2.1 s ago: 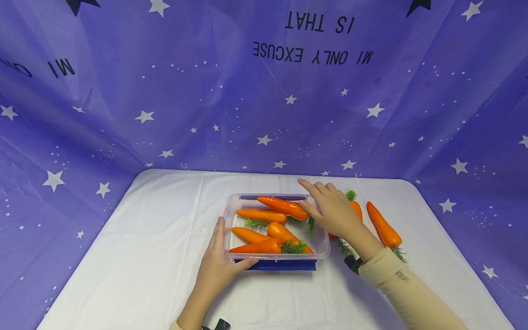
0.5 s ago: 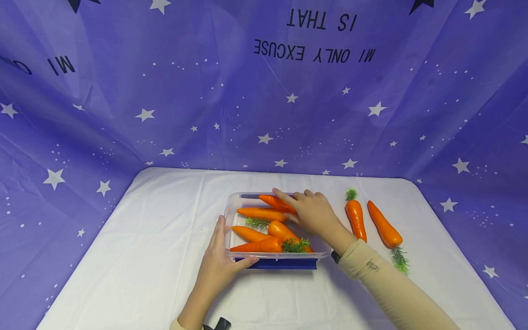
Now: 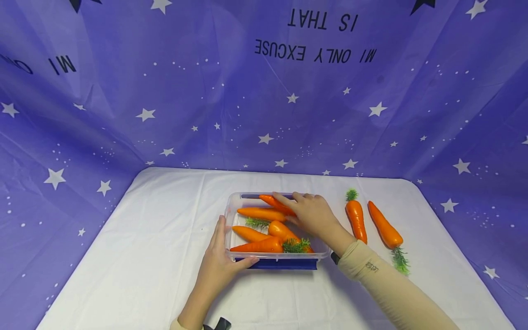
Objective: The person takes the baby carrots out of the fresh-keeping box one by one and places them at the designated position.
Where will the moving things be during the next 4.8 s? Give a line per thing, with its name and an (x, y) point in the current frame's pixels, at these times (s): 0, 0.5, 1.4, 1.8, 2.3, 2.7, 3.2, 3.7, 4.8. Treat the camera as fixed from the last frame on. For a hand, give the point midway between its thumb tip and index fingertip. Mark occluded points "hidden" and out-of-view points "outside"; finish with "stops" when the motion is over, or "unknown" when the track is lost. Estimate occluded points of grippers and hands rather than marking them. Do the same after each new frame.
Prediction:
orange toy carrot: (279, 204) (279, 206) (279, 209) (282, 207) (296, 196) (316, 193) (339, 193) (350, 203) (344, 215)
right hand: (277, 208) (278, 210) (277, 212) (280, 208) (294, 196) (312, 191) (335, 191) (346, 201) (341, 213)

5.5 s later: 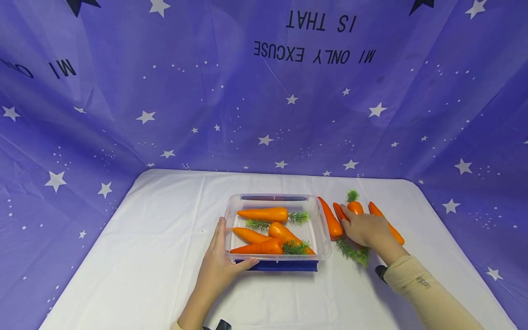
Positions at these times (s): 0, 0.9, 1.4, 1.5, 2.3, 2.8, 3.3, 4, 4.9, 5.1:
orange toy carrot: (342, 216) (343, 218) (344, 218) (345, 218) (352, 229) stops
right hand: (341, 215) (342, 219) (345, 219) (345, 219) (318, 196) (276, 218) (255, 234) (252, 237) (251, 243) (252, 246)

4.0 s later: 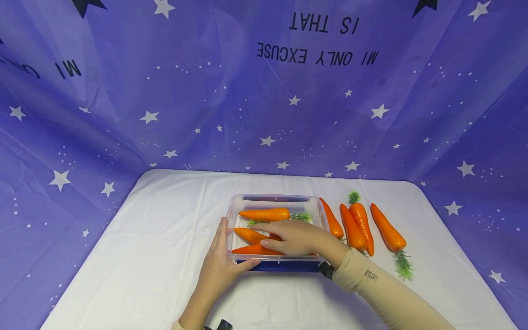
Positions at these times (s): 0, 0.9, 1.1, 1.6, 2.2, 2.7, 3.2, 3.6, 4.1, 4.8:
orange toy carrot: (257, 249) (260, 250) (259, 250) (263, 249) (266, 248) (271, 249) (270, 248) (270, 242) (273, 220) (292, 190)
right hand: (253, 237) (252, 243) (254, 246) (258, 248) (263, 248) (263, 249) (264, 248) (265, 240) (270, 222) (289, 189)

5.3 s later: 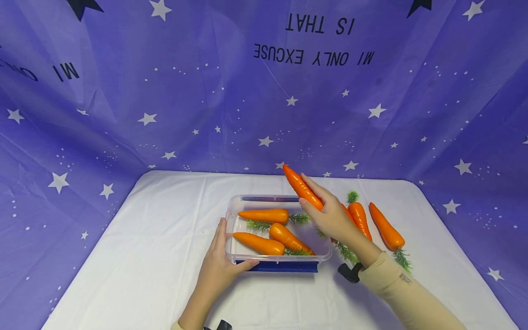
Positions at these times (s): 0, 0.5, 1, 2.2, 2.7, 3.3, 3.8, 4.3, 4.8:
orange toy carrot: (303, 189) (328, 197) (349, 219) (346, 255) (344, 259) (344, 261) (350, 275) stops
right hand: (300, 188) (325, 198) (344, 218) (344, 258) (343, 265) (339, 270) (342, 268) (353, 237) (308, 220)

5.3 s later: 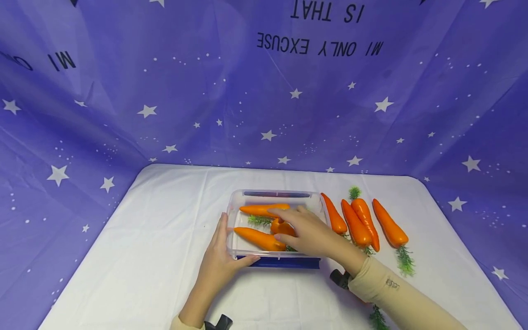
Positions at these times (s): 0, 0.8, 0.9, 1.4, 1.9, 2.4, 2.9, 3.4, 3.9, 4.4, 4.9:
light orange toy carrot: (262, 239) (262, 239) (262, 239) (258, 239) (259, 240) (261, 226) (270, 209) (280, 207) (290, 203) (304, 199) (323, 200)
right hand: (270, 226) (256, 235) (256, 236) (254, 238) (254, 238) (258, 228) (266, 210) (272, 206) (284, 201) (298, 196) (317, 197)

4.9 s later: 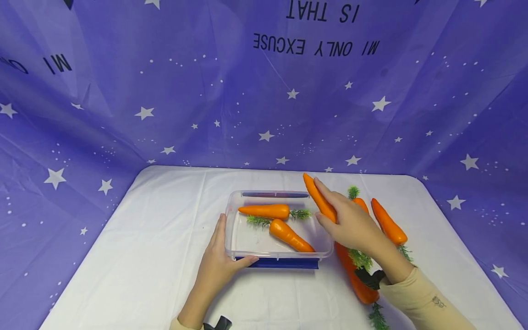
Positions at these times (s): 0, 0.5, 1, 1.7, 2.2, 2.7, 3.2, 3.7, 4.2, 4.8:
light orange toy carrot: (321, 200) (348, 215) (372, 242) (375, 259) (372, 264) (373, 267) (374, 274) stops
right hand: (315, 197) (342, 211) (363, 238) (368, 256) (367, 263) (368, 263) (370, 261) (367, 235) (326, 220) (288, 215)

